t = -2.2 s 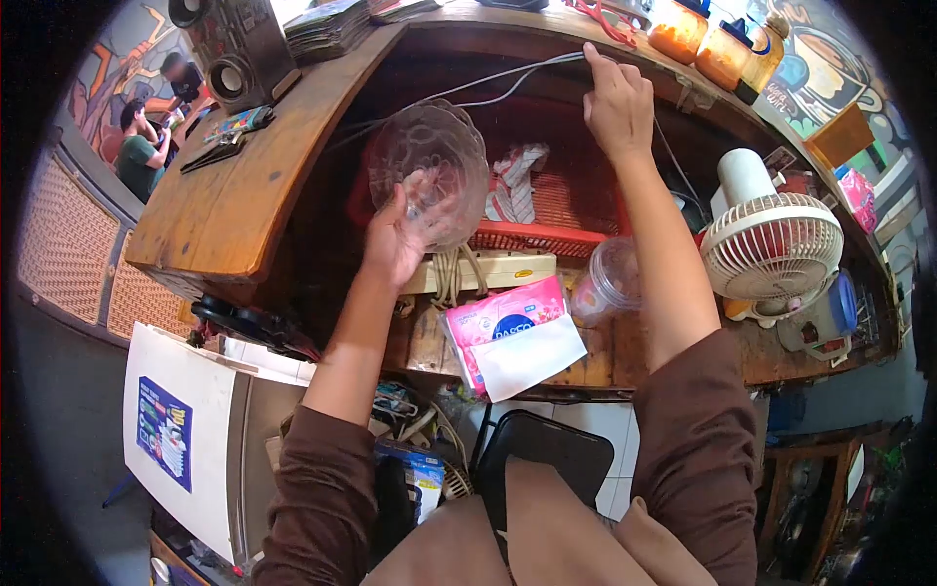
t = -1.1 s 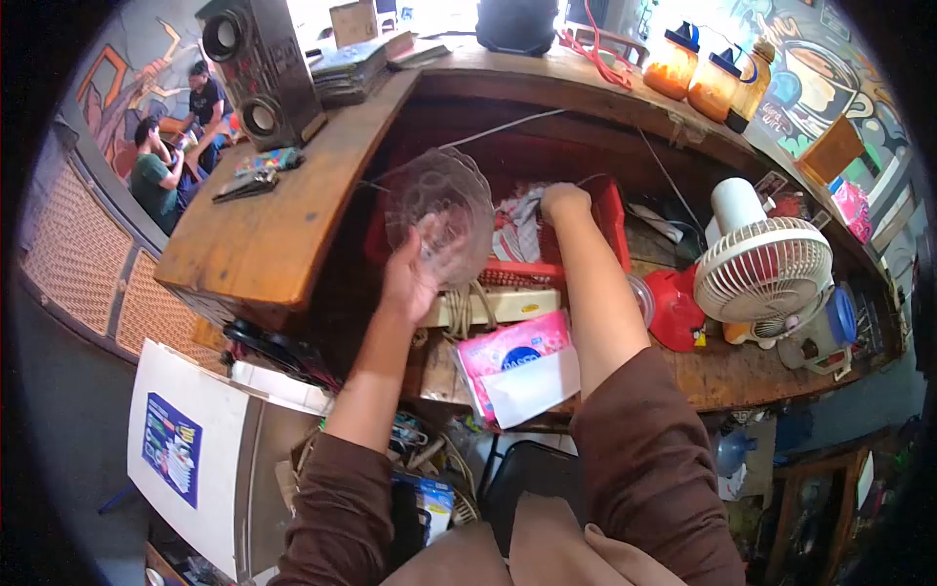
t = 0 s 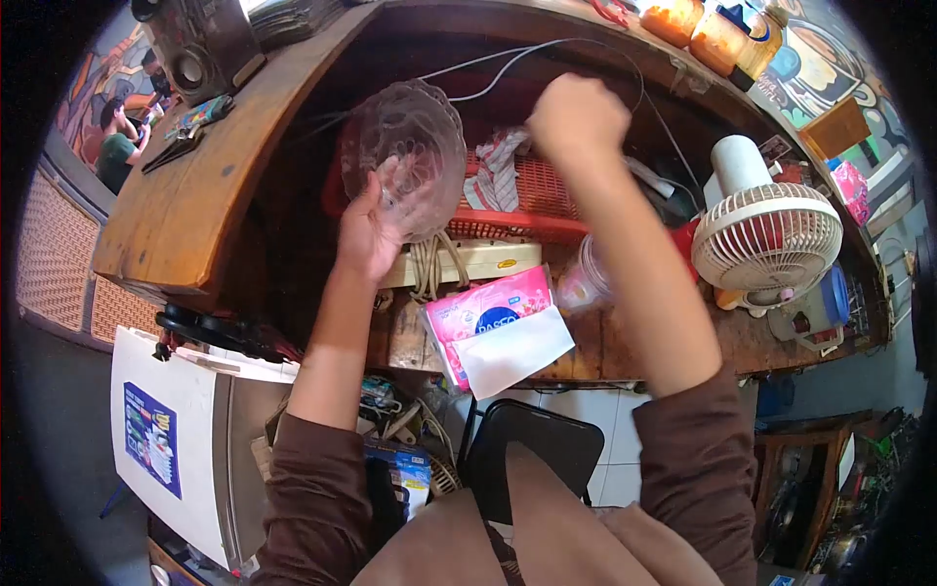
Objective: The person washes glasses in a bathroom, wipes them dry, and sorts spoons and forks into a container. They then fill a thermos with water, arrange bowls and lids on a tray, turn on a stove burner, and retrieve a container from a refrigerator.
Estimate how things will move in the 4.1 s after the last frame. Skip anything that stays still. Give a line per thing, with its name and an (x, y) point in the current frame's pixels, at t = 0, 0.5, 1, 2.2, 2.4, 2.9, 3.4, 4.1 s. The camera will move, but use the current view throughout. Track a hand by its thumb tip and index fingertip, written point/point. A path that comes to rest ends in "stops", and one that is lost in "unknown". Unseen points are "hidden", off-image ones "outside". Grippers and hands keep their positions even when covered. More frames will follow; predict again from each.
clear glass bowl: (404, 158) (427, 134) (413, 186) hidden hidden hidden hidden hidden
red and white striped cloth: (496, 173) (516, 164) (455, 148) (423, 225) (486, 380) (577, 549) outside outside
left hand: (368, 169)/(396, 160) (394, 135)/(404, 122) (398, 171)/(428, 161) (418, 260)/(402, 190) (484, 398)/(469, 355) (541, 541)/(551, 534) (549, 581)/(561, 579) outside
right hand: (548, 109)/(566, 105) (534, 136)/(534, 144) (448, 186)/(445, 161) (445, 285)/(459, 274) (511, 392)/(540, 361) (617, 541)/(627, 523) (562, 583)/(567, 576) outside

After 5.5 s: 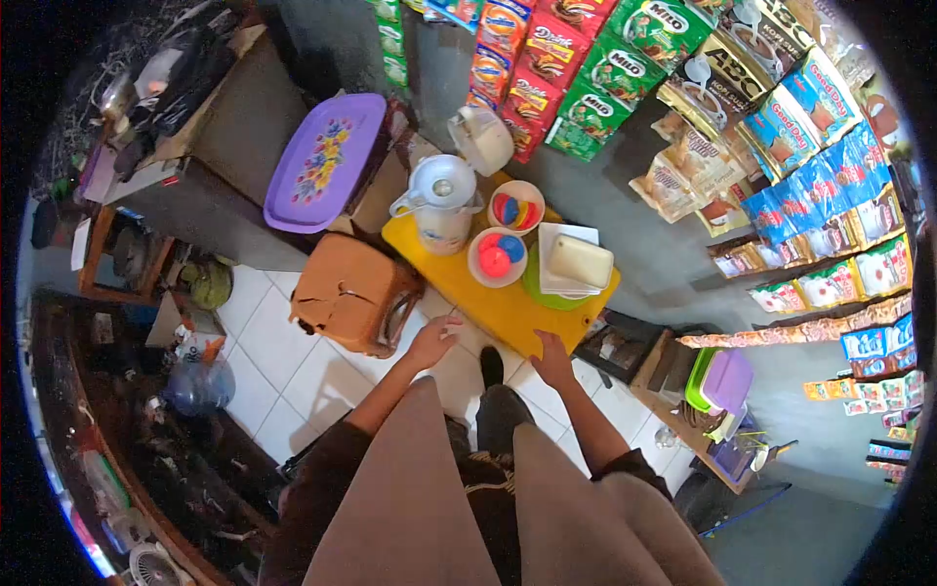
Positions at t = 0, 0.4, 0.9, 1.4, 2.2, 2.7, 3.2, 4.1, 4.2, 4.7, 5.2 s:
white bowl: (498, 256) (497, 256) (495, 258) (495, 256) (464, 286) (380, 343) (277, 465) (235, 544) (223, 547) outside outside
white bowl: hidden hidden hidden hidden (497, 261) (476, 288) (288, 382) (173, 469) (161, 467) (168, 547) outside
blue cup lid: (511, 248) (511, 248) (511, 248) (506, 248) (472, 266) (374, 317) (255, 451) (225, 550) (214, 555) outside outside
red cup lids: (493, 261) (493, 261) (493, 261) (491, 261) (465, 289) (385, 346) (282, 466) (235, 541) (222, 544) outside outside
left hand: (456, 337)/(458, 321) (502, 286)/(499, 276) (473, 271)/(463, 271) (480, 262)/(473, 257) (457, 306)/(441, 292) (381, 375)/(386, 364) (292, 492)/(283, 480) (236, 543)/(243, 543) (223, 545)/(231, 545) outside outside
right hand: (532, 358)/(537, 330) (545, 306)/(546, 296) (523, 270)/(522, 263) (514, 263)/(520, 249) (520, 268)/(527, 260) (505, 289)/(493, 275) (311, 381)/(304, 375) (164, 454)/(171, 457) (149, 451)/(155, 453) (147, 532)/(156, 536) outside

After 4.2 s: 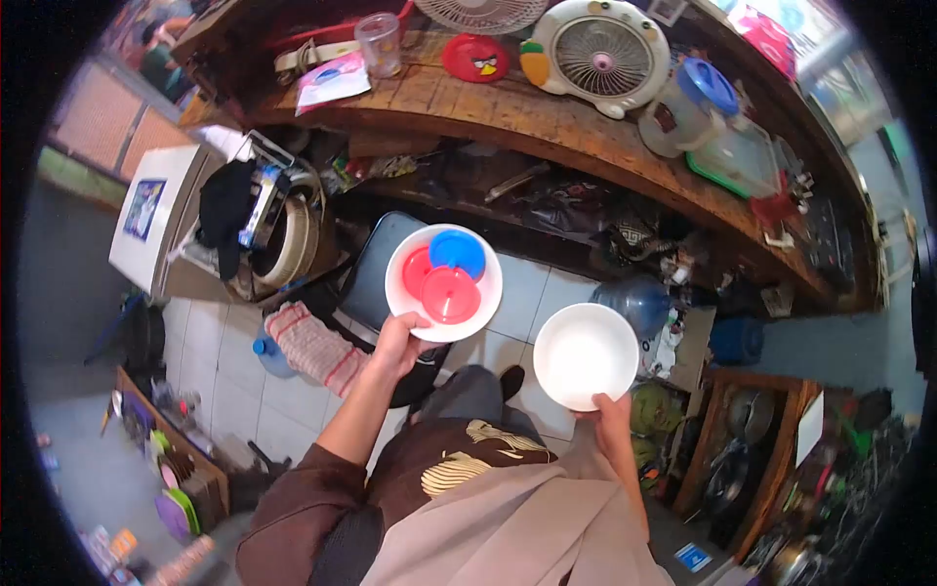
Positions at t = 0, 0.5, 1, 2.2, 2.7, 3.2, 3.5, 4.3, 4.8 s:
white bowl: (444, 283) (359, 162) (240, 30) outside (359, 2) (352, 4) stops
white bowl: (586, 356) (548, 222) outside (380, 31) (379, 32) hidden hidden hidden hidden
blue cup lid: (457, 253) (365, 136) (244, 20) outside (375, 5) (370, 3) (366, 9) (373, 4) outside
red cup lids: (445, 290) (362, 182) (236, 50) (354, 9) (373, 15) (367, 21) (369, 26) (374, 22) outside
left hand: (425, 320)/(428, 299) (322, 199)/(345, 191) (204, 61)/(224, 59) (342, 11)/(349, 15) (351, 8)/(347, 24) (342, 22)/(334, 23) (355, 19)/(345, 15) (353, 14)/(351, 18) outside/(349, 5)
right hand: (597, 396)/(600, 371) (598, 248)/(586, 221) outside (396, 10)/(394, 18) (406, 5)/(409, 12) outside (373, 24)/outside (377, 15)/outside outside

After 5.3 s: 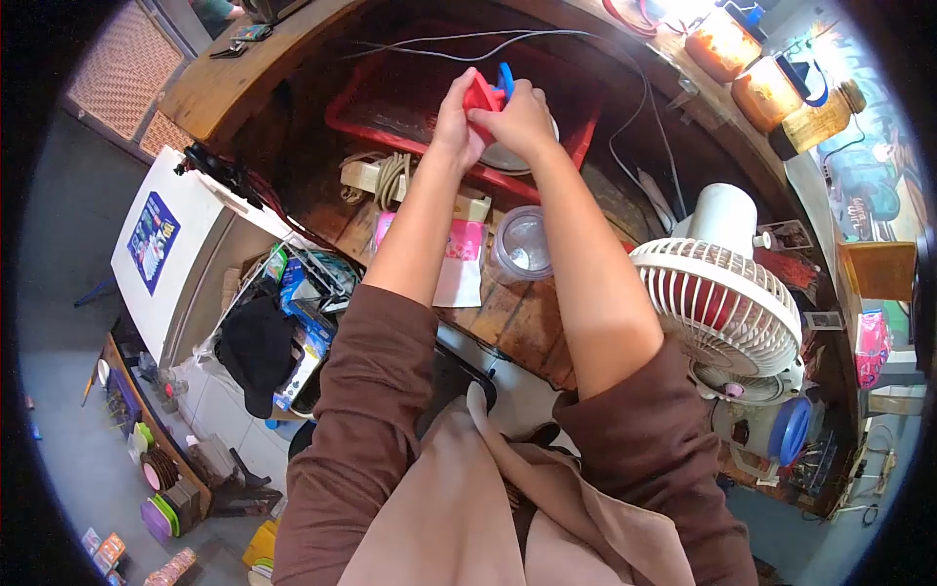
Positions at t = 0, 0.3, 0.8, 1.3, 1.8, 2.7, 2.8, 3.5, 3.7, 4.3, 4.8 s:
blue cup lid: (507, 79) (483, 76) (512, 90) (477, 111) (465, 113) (462, 102) (534, 89) hidden hidden hidden hidden
red cup lids: (480, 103) (464, 104) (471, 109) (448, 128) (460, 145) (454, 135) (553, 82) (543, 103) hidden hidden hidden
left hand: (468, 68)/(486, 75) (439, 85)/(461, 76) (435, 84)/(467, 76) (442, 95)/(449, 78) (456, 100)/(456, 95) (449, 94)/(443, 87) (476, 118)/(455, 89) (486, 147)/(477, 150) (489, 143)/(479, 142) (544, 433)/(546, 416) outside
right hand: (467, 113)/(512, 97) (460, 132)/(498, 90) (498, 107)/(518, 112) (477, 102)/(507, 101) (463, 102)/(475, 108) (469, 109)/(479, 108) (547, 98)/(554, 98) (558, 95)/(558, 95) (537, 85)/(541, 82) (619, 509)/(646, 495) outside

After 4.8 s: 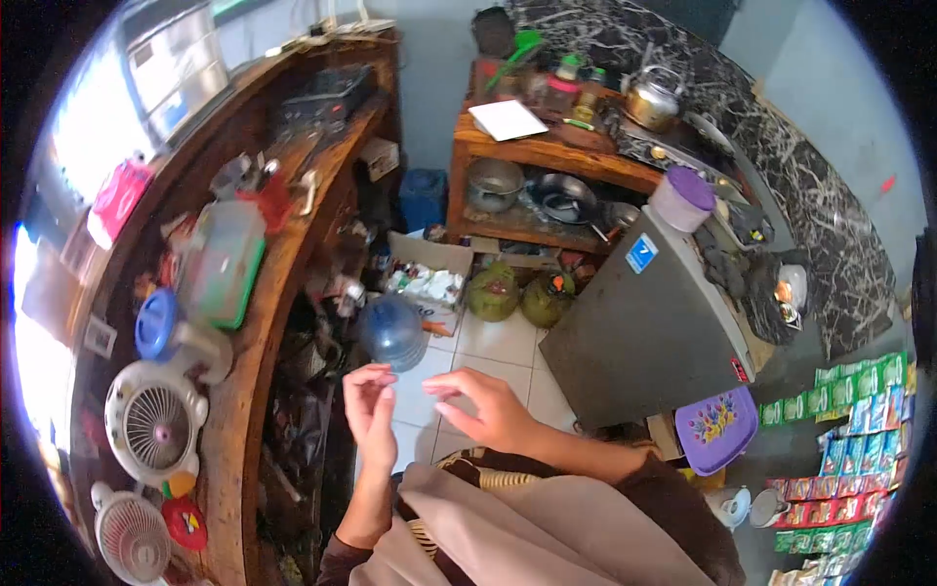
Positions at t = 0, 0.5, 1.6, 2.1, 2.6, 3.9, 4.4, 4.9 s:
plastic container with purple lid: (682, 198) (682, 198) (682, 198) (682, 198) (682, 198) (685, 198) (627, 190) (570, 216)
grey refrigerator door: (644, 334) (644, 334) (644, 334) (644, 334) (644, 334) (644, 334) (662, 320) (658, 350)
left hand: (391, 389)/(380, 374) (502, 318)/(504, 301) (550, 155)/(549, 150) (556, 157)/(557, 152) (562, 159)/(563, 155) (601, 161)/(609, 158) (612, 153)/(622, 164) (559, 179)/(564, 196)
right hand: (441, 413)/(428, 390) (564, 316)/(566, 302) (656, 160)/(663, 157) (656, 159)/(662, 155) (656, 158)/(663, 156) (686, 175)/(707, 178) (664, 197)/(675, 207) (614, 229)/(635, 239)

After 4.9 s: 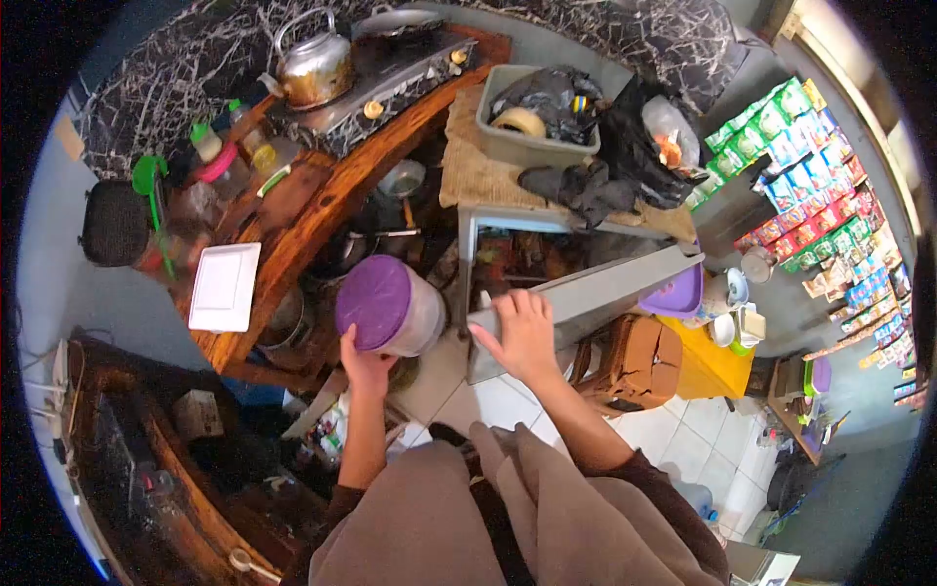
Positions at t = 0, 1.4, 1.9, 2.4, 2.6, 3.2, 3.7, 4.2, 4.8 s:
grey refrigerator door: (586, 300) (575, 299) (545, 277) stops
dark grey cloth: (580, 189) (580, 189) (585, 189) (684, 279) (634, 329) (605, 373) (661, 416) (668, 422) (759, 344)
brown plastic stool: (632, 363) (632, 363) (632, 363) (632, 363) (632, 363) (635, 361) (661, 437) (693, 471) (761, 439)
left hand: (349, 326)/(367, 314) (459, 269)/(468, 268) (472, 259)/(448, 221) (645, 287)/(654, 257) (621, 319)/(626, 306) (609, 367)/(600, 365) (640, 431)/(639, 425) (666, 424)/(661, 419) (754, 314)/(756, 307)
right hand: (475, 329)/(500, 303) (484, 304)/(497, 280) (590, 226)/(602, 216) (699, 289)/(712, 274) (681, 340)/(681, 338) (658, 381)/(668, 384) (675, 462)/(681, 470) (708, 463)/(714, 461) (774, 337)/(779, 325)

